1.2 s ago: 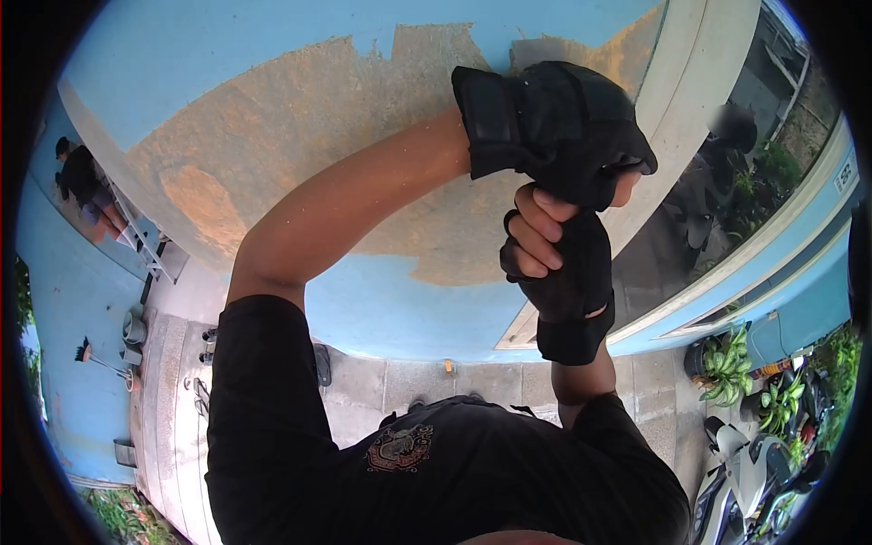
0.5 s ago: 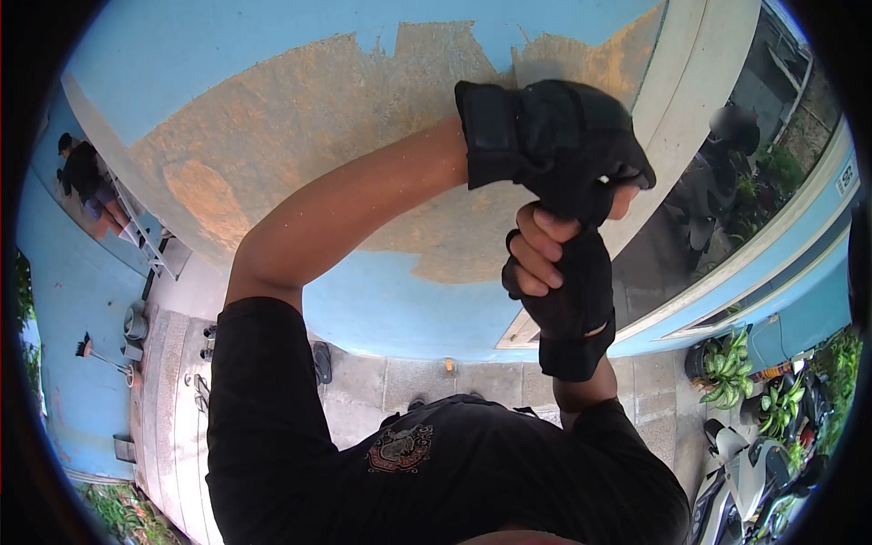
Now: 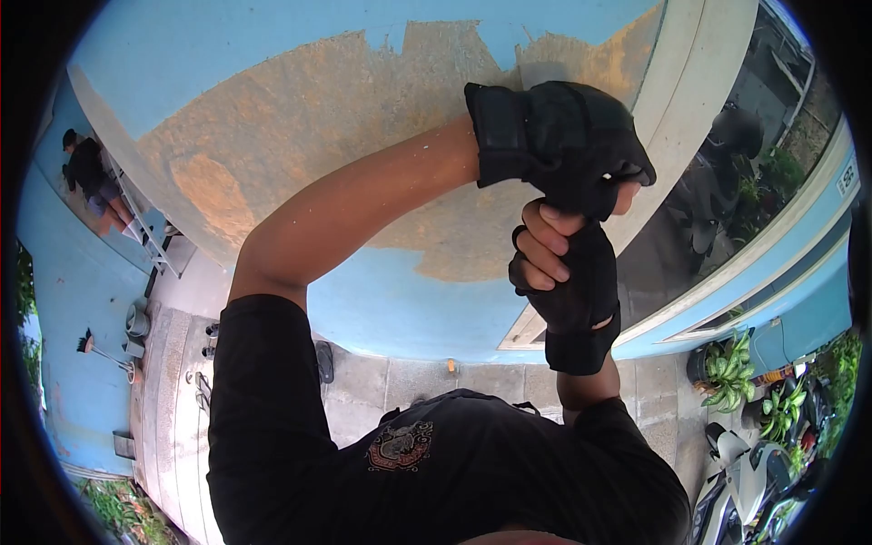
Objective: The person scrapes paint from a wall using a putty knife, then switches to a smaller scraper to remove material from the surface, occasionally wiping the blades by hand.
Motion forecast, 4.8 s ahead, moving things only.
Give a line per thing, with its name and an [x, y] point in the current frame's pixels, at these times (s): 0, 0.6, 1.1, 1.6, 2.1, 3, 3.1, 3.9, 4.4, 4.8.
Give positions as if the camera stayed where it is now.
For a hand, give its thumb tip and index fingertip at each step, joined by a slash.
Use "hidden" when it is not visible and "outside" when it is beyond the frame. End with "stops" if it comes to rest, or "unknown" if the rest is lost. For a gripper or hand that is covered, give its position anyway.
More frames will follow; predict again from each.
putty knife with black handle: hidden hidden hidden [539, 53] [539, 44] [554, 268] [539, 286] [465, 348] [404, 415] [413, 421]
left hand: [614, 190]/[608, 182] [625, 181]/[614, 169] [620, 177]/[612, 170] [615, 171]/[619, 160] [618, 166]/[611, 157] [541, 268]/[560, 258] [516, 288]/[535, 282] [468, 355]/[484, 361] [402, 411]/[424, 423] [414, 422]/[433, 431]
right hand: [554, 200]/[570, 226] [552, 195]/[563, 216] [555, 189]/[568, 212] [547, 184]/[562, 211] [544, 177]/[555, 204] [545, 297]/[540, 282] [545, 323]/[535, 294] [481, 394]/[478, 360] unknown

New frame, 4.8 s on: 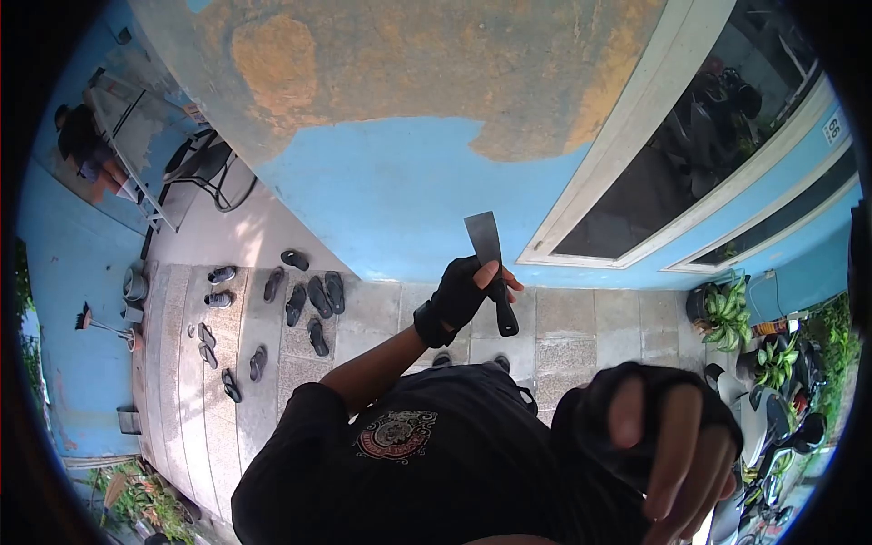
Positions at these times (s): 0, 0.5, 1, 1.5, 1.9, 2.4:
putty knife with black handle: [492, 267] [528, 252] [553, 210] [561, 164] [617, 93] outside
left hand: [497, 264]/[510, 281] [532, 249]/[544, 269] [559, 205]/[571, 216] [562, 165]/[575, 169] [568, 114]/[579, 108] [659, 60]/[653, 48]
right hand: [722, 511]/outside [569, 395]/[551, 369] [578, 255]/[571, 236] [581, 201]/[557, 182] [634, 126]/[619, 93] [632, 50]/[622, 56]

